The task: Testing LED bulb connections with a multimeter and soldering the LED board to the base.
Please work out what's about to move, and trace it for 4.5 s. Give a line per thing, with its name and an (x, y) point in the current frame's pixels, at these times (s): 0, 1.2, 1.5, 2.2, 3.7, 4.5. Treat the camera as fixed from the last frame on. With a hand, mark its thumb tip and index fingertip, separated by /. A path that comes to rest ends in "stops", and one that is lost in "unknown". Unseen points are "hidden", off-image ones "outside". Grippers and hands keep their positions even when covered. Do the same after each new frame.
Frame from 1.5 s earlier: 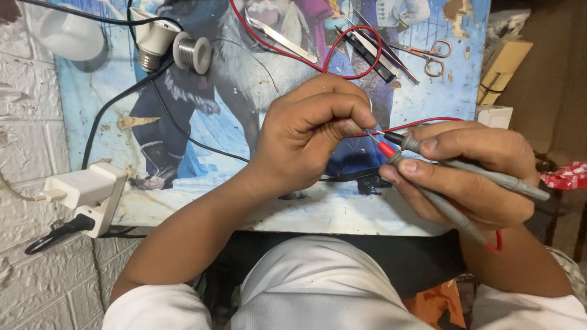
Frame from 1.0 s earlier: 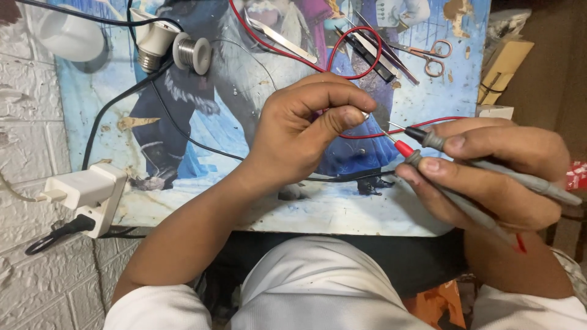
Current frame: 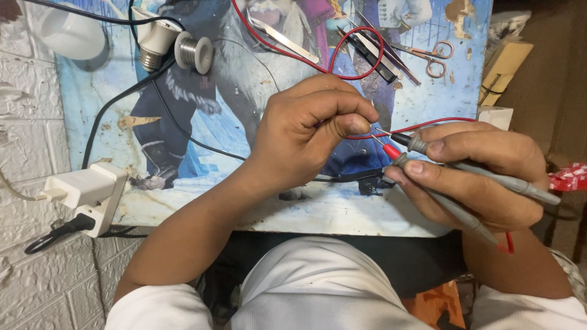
red-tipped multimeter probe: (437, 196) (434, 194) (433, 197) (430, 196) (450, 195) (441, 194)
black-tipped multimeter probe: (475, 169) (472, 167) (473, 173) (468, 171) (493, 167) (480, 168)
small silver capacitor: (371, 126) (373, 125) (372, 126) (370, 127) (370, 113) (375, 123)
left hand: (365, 117)/(373, 117) (367, 119)/(373, 118) (366, 117)/(372, 117) (365, 118)/(372, 118) (365, 113)/(372, 102) (369, 124)/(376, 113)
right hand: (389, 160)/(416, 162) (388, 157)/(414, 160) (387, 157)/(415, 165) (386, 160)/(411, 165) (402, 156)/(431, 159) (393, 159)/(420, 159)

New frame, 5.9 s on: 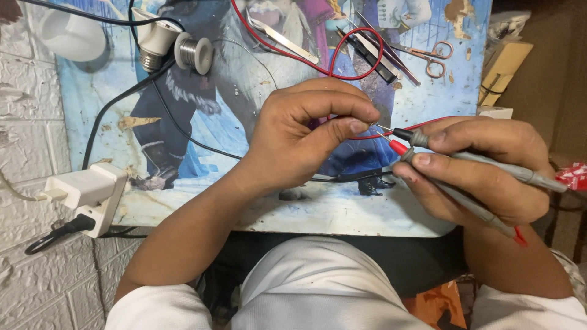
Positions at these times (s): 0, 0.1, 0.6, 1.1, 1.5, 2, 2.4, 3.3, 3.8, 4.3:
red-tipped multimeter probe: (448, 190) (447, 191) (448, 193) (444, 193) (438, 192) (438, 192) (441, 195) (428, 195) stops
black-tipped multimeter probe: (477, 159) (477, 159) (479, 163) (479, 165) (476, 164) (474, 163) (481, 168) (462, 168) stops
left hand: (366, 121)/(373, 115) (366, 121)/(373, 115) (366, 122)/(373, 116) (366, 123)/(374, 115) (366, 122)/(371, 116) (365, 122)/(372, 116) (362, 113)/(372, 103) stops
right hand: (396, 160)/(423, 159) (396, 162)/(421, 159) (401, 162)/(427, 160) (395, 157)/(421, 160) (392, 159)/(418, 159) (391, 159)/(418, 160) (397, 159)/(423, 160) (384, 160)/(405, 163) stops

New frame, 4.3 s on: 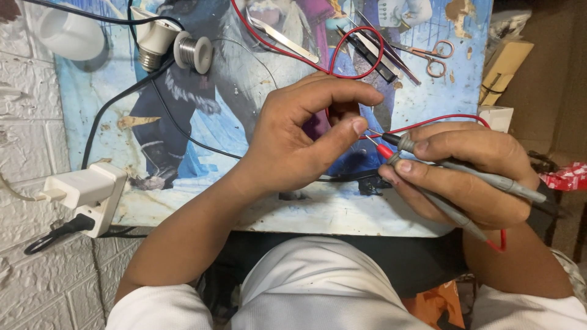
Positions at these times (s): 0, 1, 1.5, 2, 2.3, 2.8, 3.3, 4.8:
red-tipped multimeter probe: (429, 194) (437, 198) (431, 192) (433, 192) (431, 191) (416, 180) stops
black-tipped multimeter probe: (463, 168) (471, 169) (466, 164) (468, 165) (467, 166) (447, 156) stops
right hand: (383, 161)/(404, 162) (386, 164)/(413, 163) (384, 160)/(407, 159) (385, 159)/(408, 160) (387, 158)/(409, 161) (374, 153)/(390, 152) stops

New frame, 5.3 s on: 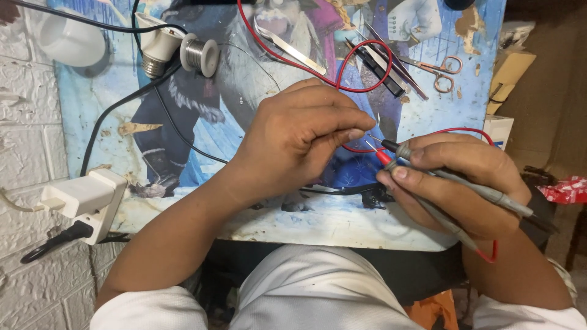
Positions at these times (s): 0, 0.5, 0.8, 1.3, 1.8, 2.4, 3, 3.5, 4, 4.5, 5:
red-tipped multimeter probe: (423, 202) (423, 201) (422, 201) (421, 201) (427, 201) (428, 210) (424, 209) (421, 208) (420, 208) (428, 213) (424, 210)
black-tipped multimeter probe: (456, 180) (456, 178) (456, 179) (455, 178) (461, 178) (464, 189) (459, 187) (456, 187) (454, 187) (462, 193) (458, 189)
left hand: (363, 127)/(373, 124) (363, 128)/(373, 126) (365, 128)/(373, 125) (364, 128)/(373, 127) (360, 123)/(368, 120) (364, 128)/(365, 125) (367, 133)/(366, 133) stops

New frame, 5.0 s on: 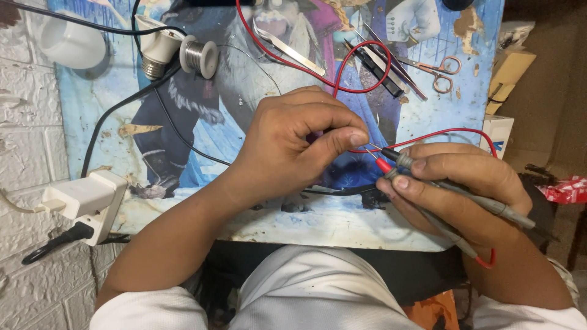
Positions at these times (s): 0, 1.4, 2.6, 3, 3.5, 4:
red-tipped multimeter probe: (423, 210) (427, 214) (426, 215) (424, 215) (426, 215) (439, 213)
black-tipped multimeter probe: (457, 189) (459, 193) (457, 193) (454, 193) (457, 193) (484, 198)
right hand: (382, 178)/(400, 181) (385, 182)/(403, 185) (383, 186)/(403, 185) (382, 186)/(399, 184) (385, 188)/(403, 186) (401, 180)/(425, 178)

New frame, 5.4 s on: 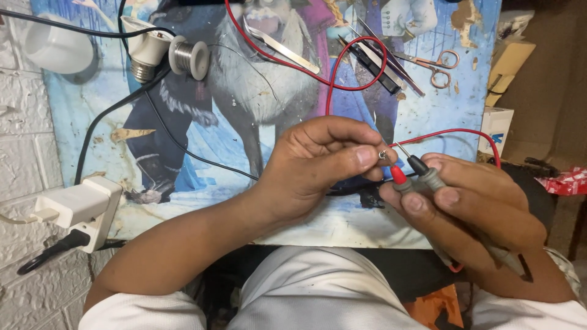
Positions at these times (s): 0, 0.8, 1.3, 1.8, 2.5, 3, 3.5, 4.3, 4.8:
red-tipped multimeter probe: (426, 222) (418, 220) (426, 223) (421, 221) (416, 219) (412, 218) (412, 218) (443, 223) (486, 162)
black-tipped multimeter probe: (463, 213) (461, 213) (470, 213) (458, 208) (454, 208) (448, 206) (449, 206) (477, 197) (490, 127)
small silver capacitor: (382, 155) (379, 152) hidden hidden (361, 146) (361, 146) (361, 146) (336, 111) (325, 92)
left hand: (369, 158)/(376, 141) (367, 157)/(373, 142) (356, 133)/(370, 127) (353, 135)/(373, 133) (354, 137)/(372, 137) (354, 137)/(371, 137) (354, 138)/(369, 136) (325, 105)/(341, 99) (327, 99)/(328, 75)
right hand: (410, 201)/(416, 194) (388, 188)/(411, 194) (384, 193)/(417, 195) (383, 195)/(401, 184) (378, 188)/(401, 186) (374, 186)/(397, 187) (373, 188)/(395, 187) (393, 197)/(420, 189) (471, 141)/(440, 138)

